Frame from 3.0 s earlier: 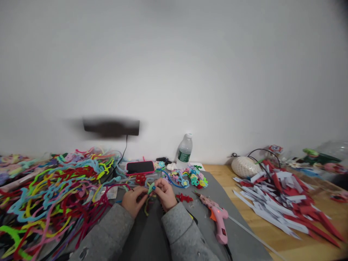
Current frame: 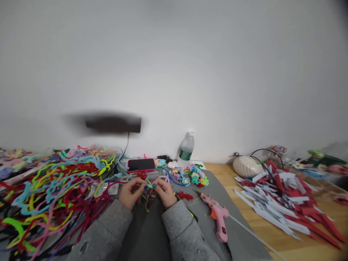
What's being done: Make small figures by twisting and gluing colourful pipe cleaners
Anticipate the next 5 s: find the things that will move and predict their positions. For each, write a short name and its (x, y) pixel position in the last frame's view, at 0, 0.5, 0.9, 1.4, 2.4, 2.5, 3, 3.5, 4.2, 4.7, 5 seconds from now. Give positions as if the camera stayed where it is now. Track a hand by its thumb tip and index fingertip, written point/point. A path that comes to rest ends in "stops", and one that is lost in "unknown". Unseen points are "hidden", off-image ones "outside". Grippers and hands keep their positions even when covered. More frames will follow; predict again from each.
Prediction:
long pale green pipe cleaner: (150, 186) (134, 185) hidden hidden hidden hidden (137, 207) stops
short green pipe cleaner piece: hidden hidden hidden hidden hidden hidden (126, 177) (135, 183) (141, 190) (140, 189) (137, 184)
left hand: (145, 185)/(145, 184) (134, 177)/(133, 178) (127, 175)/(126, 176) (111, 172)/(114, 174) (120, 172)/(123, 170) (122, 173)/(121, 169) (131, 178)/(129, 174) (140, 185)/(139, 184) (143, 194)/(143, 185) (139, 181)/(140, 181) (135, 182)/(135, 178)
right hand: (154, 184)/(152, 188) (145, 203)/(134, 196) (138, 208)/(129, 201) (142, 197)/(136, 195) (132, 215)/(124, 200) (133, 214)/(124, 200) (148, 185)/(148, 185) (149, 183)/(149, 182) (148, 183)/(146, 182) stops

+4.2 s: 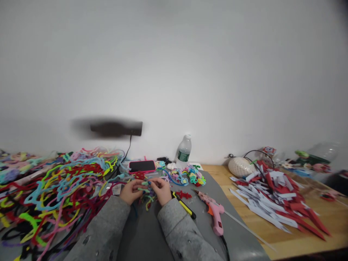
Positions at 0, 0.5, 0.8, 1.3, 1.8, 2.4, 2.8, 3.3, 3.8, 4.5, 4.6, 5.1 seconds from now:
long pale green pipe cleaner: (147, 197) (147, 197) (147, 197) (147, 197) (141, 191) (154, 177) (156, 187) (158, 189) (161, 192) (146, 183) (147, 183) (152, 180)
short green pipe cleaner piece: (143, 188) (142, 188) (139, 183) (131, 175) (130, 177) (130, 177) (140, 186) (148, 203) (147, 208) (145, 216) stops
short green pipe cleaner piece: (145, 183) (143, 183) (140, 180) (130, 172) (128, 172) (128, 172) (140, 183) (145, 191) (151, 200) (152, 202) (152, 203) (150, 200)
left hand: (146, 193)/(145, 184) (141, 181)/(142, 181) (138, 181)/(137, 178) (129, 175)/(128, 171) (123, 174)/(126, 172) (122, 174)/(126, 172) (136, 177)/(140, 178) (153, 192)/(153, 193) (155, 203)/(157, 198) (155, 196)/(156, 200) (155, 196)/(155, 199) (149, 186)/(151, 195)
right hand: (150, 182)/(148, 182) (150, 184)/(148, 183) (150, 184)/(147, 183) (145, 195)/(142, 191) (147, 196)/(140, 192) (163, 177)/(164, 174) (165, 175)/(165, 175) (166, 173)/(165, 177) (171, 173)/(169, 179) (149, 187)/(148, 184) (149, 186)/(147, 185) (155, 178)/(150, 188)

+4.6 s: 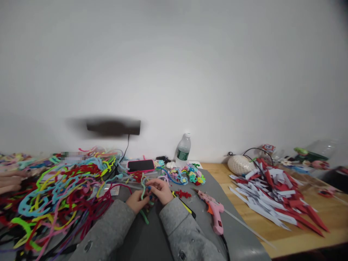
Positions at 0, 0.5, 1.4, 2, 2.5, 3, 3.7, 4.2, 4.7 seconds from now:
long pale green pipe cleaner: (144, 186) (149, 182) (154, 182) (154, 183) (152, 186) stops
short green pipe cleaner piece: (151, 203) (149, 200) (146, 196) hidden hidden hidden hidden hidden hidden
left hand: (154, 197)/(154, 199) (148, 186)/(150, 195) (151, 200)/(151, 193) (146, 189)/(144, 181) (148, 192)/(147, 183) (147, 187)/(144, 182) (149, 188)/(147, 187) (147, 188)/(147, 187) (147, 190)/(146, 191)
right hand: (147, 187)/(145, 185) (153, 178)/(148, 188) (154, 180)/(155, 182) (153, 181)/(154, 181) (147, 187)/(149, 188) (150, 186)/(151, 186) (152, 184)/(153, 182) stops

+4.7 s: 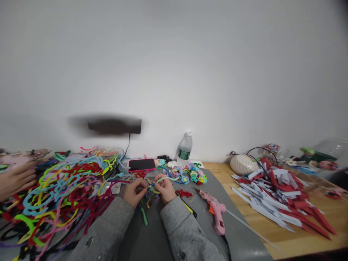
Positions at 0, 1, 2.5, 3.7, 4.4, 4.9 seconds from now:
left hand: (147, 189)/(147, 190) (148, 190)/(147, 181) (144, 182)/(141, 180) (147, 185)/(145, 183) (145, 183)/(143, 181) (147, 185)/(148, 186)
right hand: (152, 183)/(155, 181) (153, 183)/(157, 183) (151, 184)/(151, 183) (151, 186)/(149, 188) (156, 181)/(156, 182) (150, 187)/(151, 186)

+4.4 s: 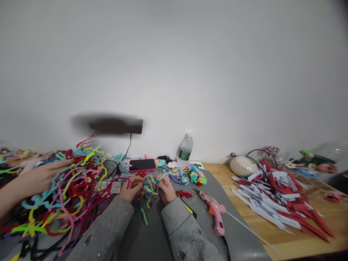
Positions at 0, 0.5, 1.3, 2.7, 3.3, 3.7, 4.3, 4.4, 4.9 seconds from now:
left hand: (146, 183)/(144, 181) (148, 185)/(148, 186) (153, 195)/(151, 197) (149, 186)/(148, 186) (148, 185)/(147, 184) (148, 185)/(146, 182) (148, 187)/(145, 181) (149, 188)/(146, 182) (153, 200)/(148, 189)
right hand: (157, 181)/(157, 182) (151, 187)/(152, 186) (151, 188)/(153, 182) (154, 183)/(154, 183) (153, 184)/(153, 183) (151, 186)/(154, 185) (154, 184)/(156, 183) (156, 184)/(157, 182) (151, 191)/(152, 188)

